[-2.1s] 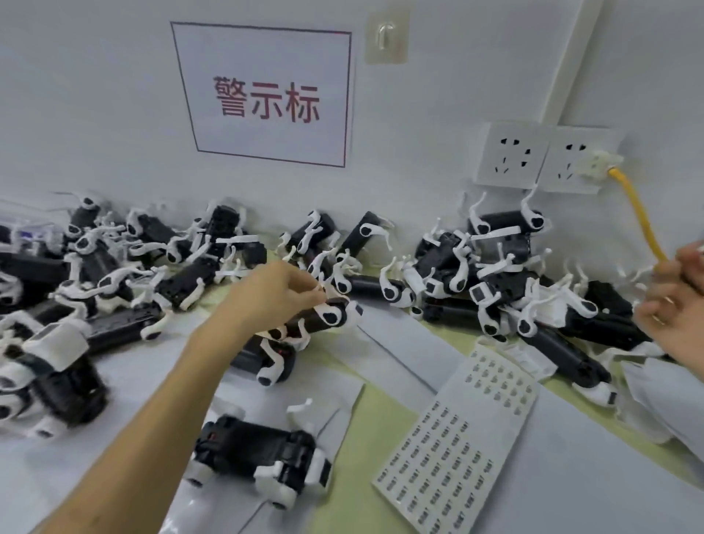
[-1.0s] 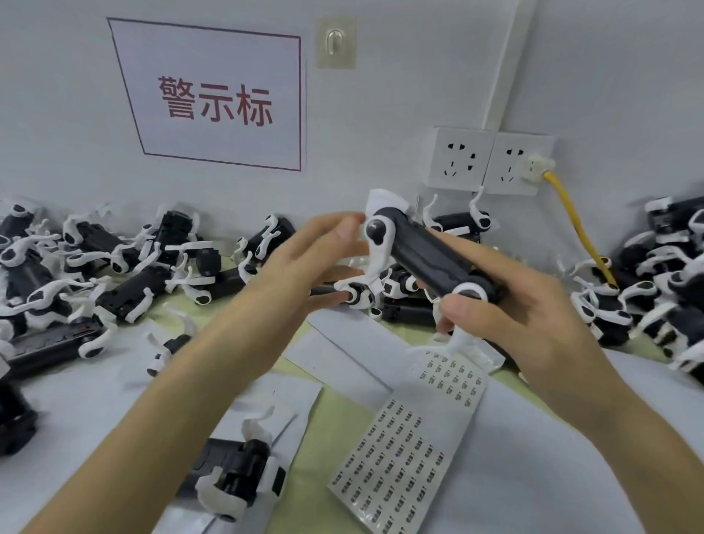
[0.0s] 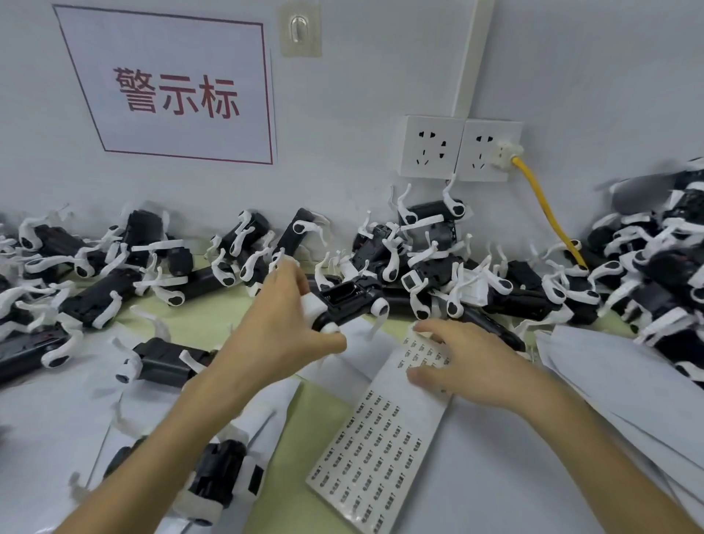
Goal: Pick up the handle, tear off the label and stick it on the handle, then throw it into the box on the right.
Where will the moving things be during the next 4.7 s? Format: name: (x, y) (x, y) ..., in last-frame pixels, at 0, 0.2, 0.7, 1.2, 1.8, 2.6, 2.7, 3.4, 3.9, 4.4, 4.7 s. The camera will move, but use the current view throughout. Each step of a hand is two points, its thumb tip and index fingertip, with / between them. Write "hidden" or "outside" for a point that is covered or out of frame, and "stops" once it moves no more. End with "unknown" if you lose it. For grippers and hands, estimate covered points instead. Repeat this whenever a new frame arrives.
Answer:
black handle with white legs: (347, 302) (339, 315) hidden hidden hidden hidden hidden hidden hidden (329, 315) (333, 303)
white label sheet: (383, 429) (385, 424) (371, 408) (370, 409) (343, 414) (426, 418) (433, 417) (402, 449) stops
small label sticker: hidden hidden hidden hidden hidden (397, 307) (402, 309) (407, 307) (409, 284) (417, 280) (408, 282)
left hand: (340, 338)/(308, 300) (342, 358)/(303, 318) (391, 316)/(395, 324) (390, 300)/(404, 306) (392, 309)/(396, 320) (396, 319)/(378, 256) (399, 327)/(377, 271) (408, 311)/(414, 316) (391, 316)/(425, 290) (334, 342)/(314, 320) (339, 335)/(317, 287)
right hand: (405, 371)/(411, 323) (418, 343)/(410, 295) (422, 301)/(412, 259) (399, 293)/(391, 266) (396, 299)/(405, 291) (396, 309)/(401, 306) (401, 308)/(407, 306) (405, 298)/(404, 273) (407, 292)/(411, 288) (415, 280)/(419, 282) (412, 284)/(411, 284)

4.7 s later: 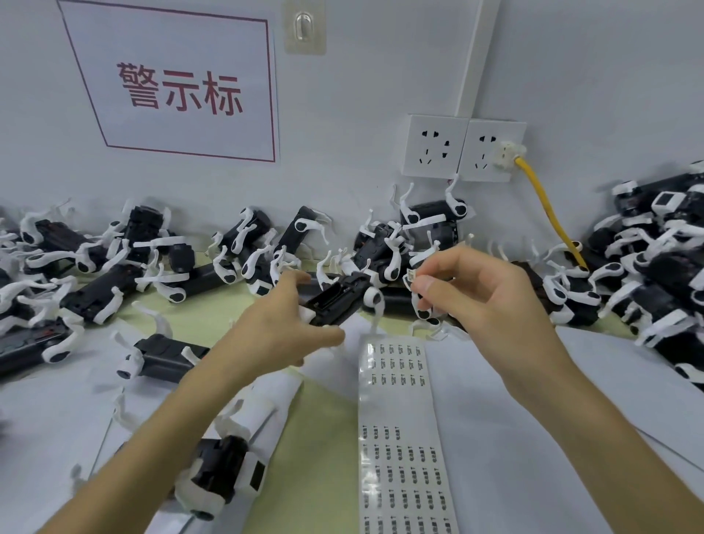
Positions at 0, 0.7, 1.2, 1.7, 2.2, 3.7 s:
black handle with white legs: (336, 301) (367, 292) (374, 300) (374, 301) (373, 301) (384, 321)
small label sticker: (411, 281) (394, 284) (399, 283) (398, 284) (396, 287) hidden
left hand: (341, 333)/(319, 285) (403, 319)/(408, 295) (410, 334)/(393, 285) (411, 335)/(392, 280) (408, 330)/(382, 279) (418, 354)/(431, 336)
right hand: (415, 283)/(415, 282) (398, 282)/(399, 291) (399, 280)/(397, 289) (399, 280)/(395, 290) (398, 281)/(394, 291) (399, 297)/(426, 331)

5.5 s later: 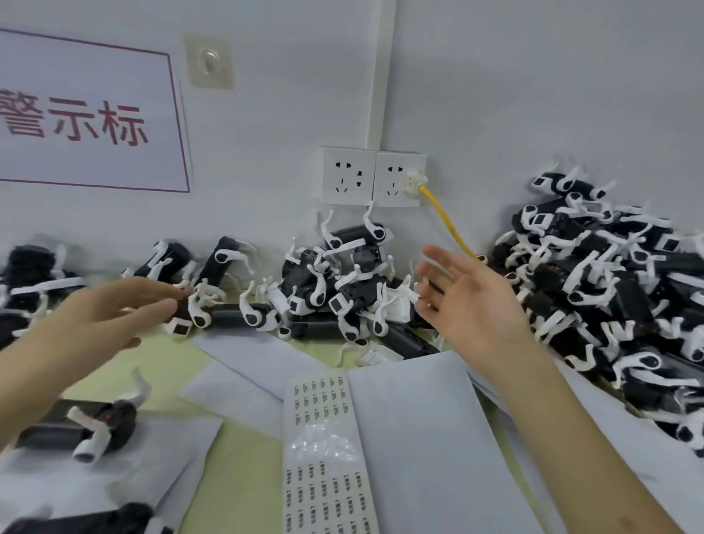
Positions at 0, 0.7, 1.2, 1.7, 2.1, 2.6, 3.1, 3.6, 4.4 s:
black handle with white legs: hidden hidden hidden hidden hidden hidden (150, 294) (256, 251) (292, 270)
left hand: (180, 303)/(189, 296) (182, 348)/(170, 357) unknown
right hand: (442, 258)/(420, 253) (352, 357)/(335, 361) unknown

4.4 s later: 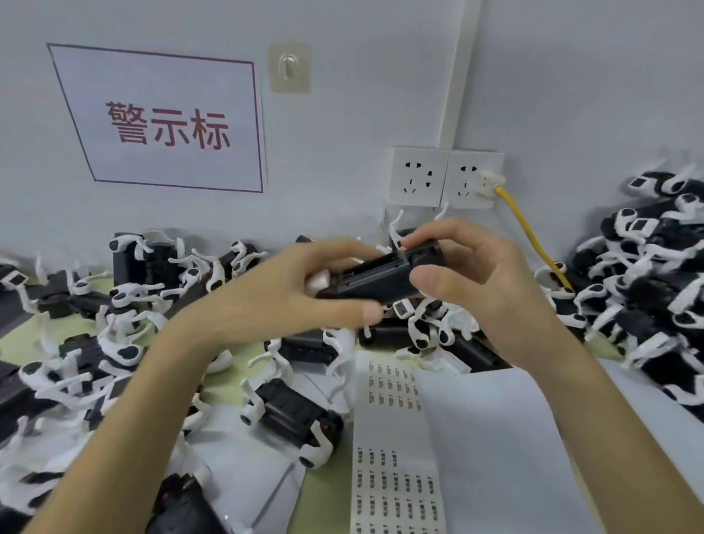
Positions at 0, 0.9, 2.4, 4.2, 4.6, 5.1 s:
black handle with white legs: (380, 277) (298, 274) (310, 295) (342, 289) (342, 287) (350, 299)
white label sheet: (394, 449) (393, 440) (418, 412) (401, 434) stops
small label sticker: hidden hidden (390, 284) (418, 286) (421, 269) (422, 272)
left hand: (383, 307)/(396, 264) (348, 273)/(343, 279) (341, 311)/(396, 294) (383, 307)/(397, 285) (383, 305)/(398, 273) (389, 315)/(413, 272)
right hand: (416, 272)/(405, 245) (402, 329)/(400, 330) (402, 285)/(402, 281) (448, 288)/(413, 282) (432, 270)/(417, 273) (423, 269)/(421, 266)

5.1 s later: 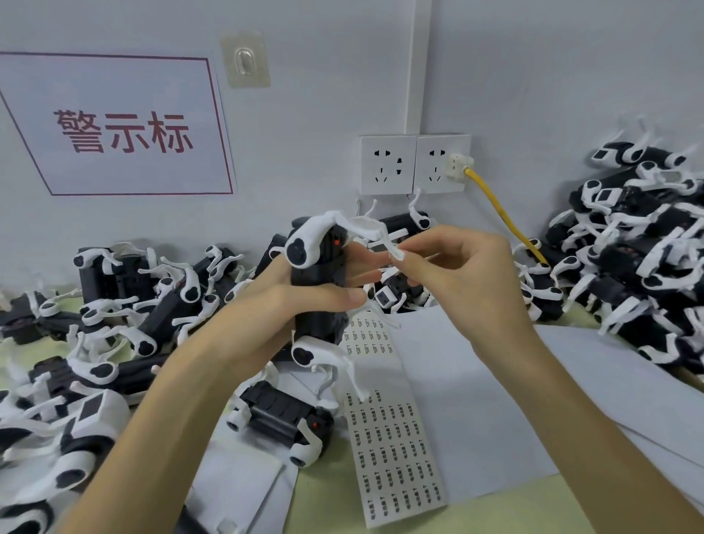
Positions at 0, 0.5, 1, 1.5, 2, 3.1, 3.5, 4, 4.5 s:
black handle with white legs: (320, 288) (320, 285) (334, 299) (326, 283) (343, 279) (351, 273) (349, 271) (350, 273) (371, 285)
small label sticker: (394, 257) (394, 246) (407, 240) (417, 219) (364, 255) (366, 256) (366, 256) (367, 257) hidden
left hand: (362, 301)/(382, 256) (364, 292)/(380, 256) (380, 306)/(396, 263) (379, 282)/(369, 272) (369, 309)/(379, 277) (393, 294)/(349, 249) (392, 293)/(347, 247) (390, 292)/(345, 248) (406, 309)/(392, 277)
right hand: (395, 253)/(393, 250) (396, 246)/(393, 237) (402, 240)/(404, 239) (420, 224)/(420, 231) (370, 256)/(367, 258) (371, 254)/(369, 261) (372, 254)/(368, 262) (371, 255)/(371, 264) (379, 255)/(384, 274)

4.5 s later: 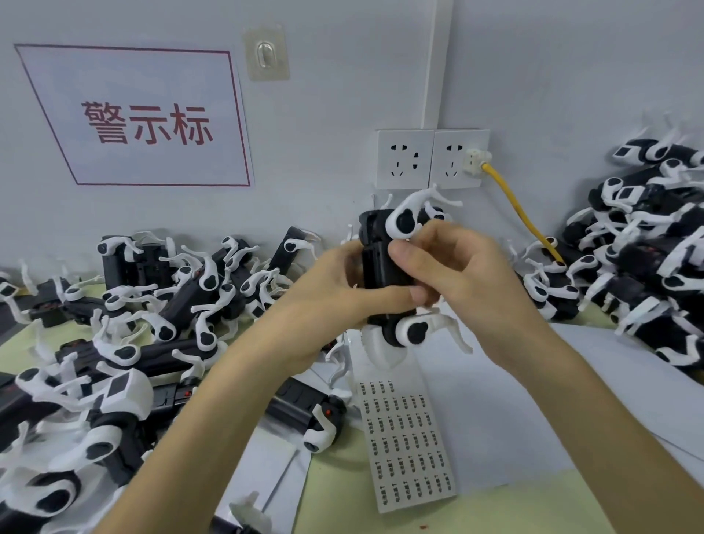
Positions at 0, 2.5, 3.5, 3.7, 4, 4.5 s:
black handle with white legs: (388, 275) (682, 65) hidden hidden hidden hidden
black handle with white legs: hidden (303, 329) (302, 337) (284, 318) (294, 268) (368, 248)
left hand: (423, 300)/(409, 269) (302, 284)/(304, 278) (282, 325)/(293, 304) (262, 297)/(282, 278) (273, 249)/(283, 225) (334, 254)/(307, 188)
right hand: (399, 246)/(402, 265) (607, 166)/(538, 168) (477, 235)/(456, 240) (476, 237)/(455, 241) (451, 244)/(434, 249) (384, 298)/(388, 241)

